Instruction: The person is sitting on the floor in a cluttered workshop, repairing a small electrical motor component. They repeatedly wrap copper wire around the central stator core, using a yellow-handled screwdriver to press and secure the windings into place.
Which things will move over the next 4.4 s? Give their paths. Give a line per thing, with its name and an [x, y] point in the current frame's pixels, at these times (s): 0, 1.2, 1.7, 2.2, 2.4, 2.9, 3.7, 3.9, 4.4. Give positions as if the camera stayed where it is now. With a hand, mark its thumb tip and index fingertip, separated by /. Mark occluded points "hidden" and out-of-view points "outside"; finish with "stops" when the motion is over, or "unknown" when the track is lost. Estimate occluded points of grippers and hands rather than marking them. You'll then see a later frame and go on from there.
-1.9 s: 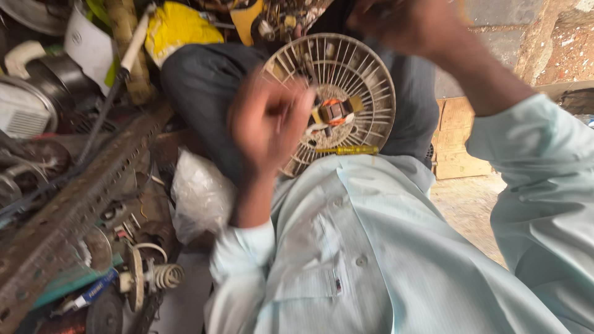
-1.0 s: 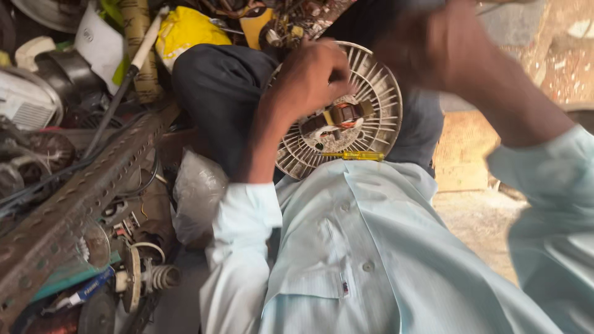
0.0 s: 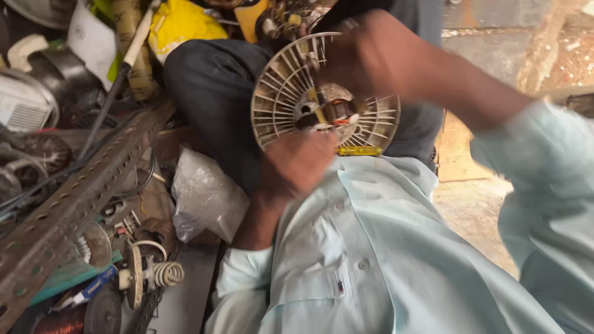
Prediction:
left hand: [340, 147]/[335, 144] [338, 143]/[328, 141] [341, 139]/[339, 127] [319, 82]/[312, 77] [335, 143]/[333, 144] [344, 141]/[342, 129] [332, 114]/[315, 113] [347, 94]/[332, 82] [326, 90]/[316, 88]
right hand: [357, 97]/[329, 78] [328, 81]/[315, 80] [372, 154]/[359, 146] [404, 149]/[415, 146] [336, 87]/[324, 77] [382, 144]/[372, 137] [346, 46]/[342, 36] [407, 104]/[401, 93] [356, 47]/[352, 38]

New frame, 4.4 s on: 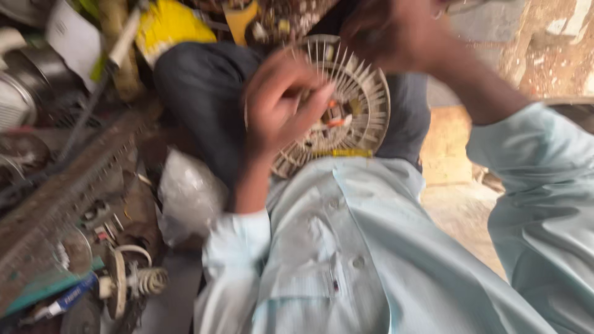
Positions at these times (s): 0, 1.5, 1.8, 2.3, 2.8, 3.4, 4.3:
left hand: [321, 93]/[312, 91] [322, 93]/[316, 88] [322, 134]/[314, 128] [328, 157]/[335, 146] [337, 143]/[330, 135] [328, 119]/[328, 107] [323, 126]/[312, 124]
right hand: [349, 55]/[345, 47] [388, 167]/[387, 164] [332, 63]/[330, 58] [343, 101]/[329, 101] [376, 175]/[361, 167] [382, 180]/[382, 172] [346, 61]/[342, 54]

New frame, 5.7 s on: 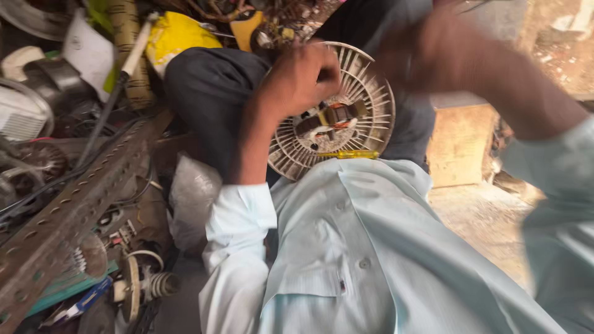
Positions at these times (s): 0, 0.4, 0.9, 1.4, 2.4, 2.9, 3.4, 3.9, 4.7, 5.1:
motor stator with shaft and copper windings: [334, 115] [334, 115] [334, 115] [334, 115] [334, 115] [343, 130] [332, 121] [347, 111] [345, 126] [353, 129]
thin copper wire: hidden [337, 134] hidden hidden [335, 131] [349, 78] [409, 77] [413, 76] [420, 75] hidden
left hand: [349, 77]/[334, 68] [335, 129]/[330, 126] [349, 161]/[347, 156] [338, 117]/[331, 112] [332, 143]/[326, 134] [325, 139]/[313, 100] [313, 118]/[286, 76] [331, 99]/[331, 83] [334, 144]/[313, 99] [323, 141]/[319, 103]
right hand: [392, 81]/[379, 64] [327, 70]/[323, 62] [363, 122]/[358, 112] [384, 157]/[395, 155] [345, 58]/[341, 51] [371, 37]/[364, 53] [355, 82]/[327, 78] [364, 72]/[340, 74] [365, 138]/[349, 111] [359, 154]/[355, 124]

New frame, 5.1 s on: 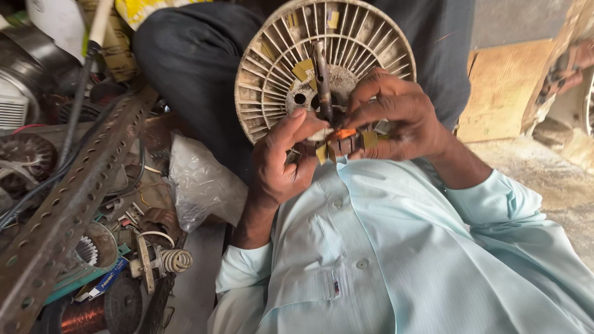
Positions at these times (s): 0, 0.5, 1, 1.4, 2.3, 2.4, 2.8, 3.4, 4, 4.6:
motor stator with shaft and copper windings: [342, 141] [341, 142] [337, 121] [334, 140] stops
left hand: [313, 141]/[298, 106] [312, 146]/[311, 115] [325, 134]/[308, 90] [330, 129]/[327, 113] [327, 147]/[320, 150] [332, 159]/[324, 158] [355, 37]/[343, 29] [330, 120]/[333, 112] [342, 86]/[324, 81] [319, 155]/[306, 147]
right hand: [353, 161]/[348, 126] [357, 163]/[356, 136] [372, 117]/[350, 96] [358, 84]/[356, 73] [334, 84]/[332, 73] [360, 84]/[360, 77] [437, 76]/[427, 73] [381, 225]/[379, 218] [380, 32]/[387, 19] [355, 41]/[344, 33]

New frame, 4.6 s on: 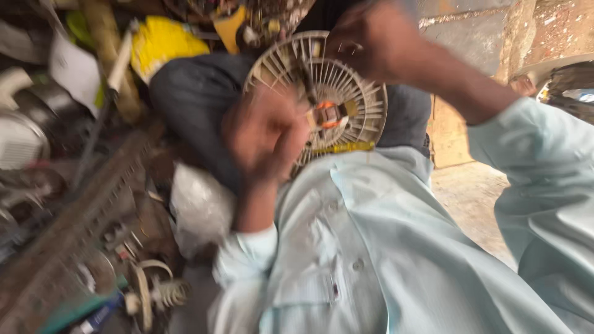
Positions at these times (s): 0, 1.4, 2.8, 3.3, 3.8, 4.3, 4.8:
left hand: [318, 126]/[307, 124] [318, 124]/[311, 122] [315, 123]/[305, 124] [332, 144]/[324, 145] [321, 105]/[315, 98] [337, 79]/[322, 71] [337, 87]/[315, 91]
right hand: [336, 55]/[327, 50] [330, 60]/[325, 53] [329, 53]/[325, 50] [348, 105]/[330, 97] [374, 165]/[371, 165] [372, 100]/[369, 92] [351, 44]/[350, 36]

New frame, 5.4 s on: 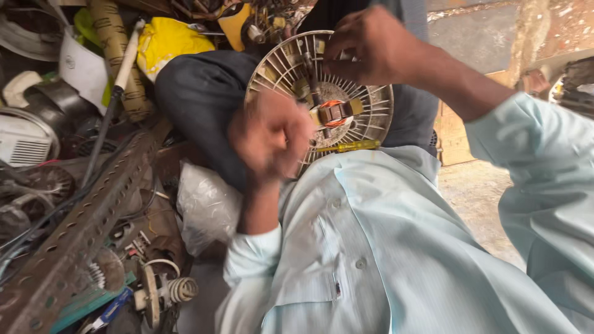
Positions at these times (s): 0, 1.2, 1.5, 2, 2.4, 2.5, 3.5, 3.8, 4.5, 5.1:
thin copper wire: hidden hidden hidden hidden hidden [333, 128] [333, 127] [333, 127] [323, 87] hidden
left hand: [319, 121]/[310, 120] [329, 131]/[318, 136] [343, 86]/[333, 74] [337, 83]/[320, 78] [341, 150]/[341, 144] [324, 125]/[320, 127] [319, 84]/[310, 82] [331, 137]/[323, 131] [323, 132]/[316, 129] [328, 135]/[327, 133]
right hand: [334, 64]/[331, 56] [322, 69]/[318, 63] [390, 126]/[395, 113] [362, 45]/[361, 35] [357, 127]/[347, 118] [329, 60]/[325, 49] [381, 162]/[384, 163] [333, 99]/[316, 90] [329, 62]/[326, 56] [360, 117]/[345, 114]

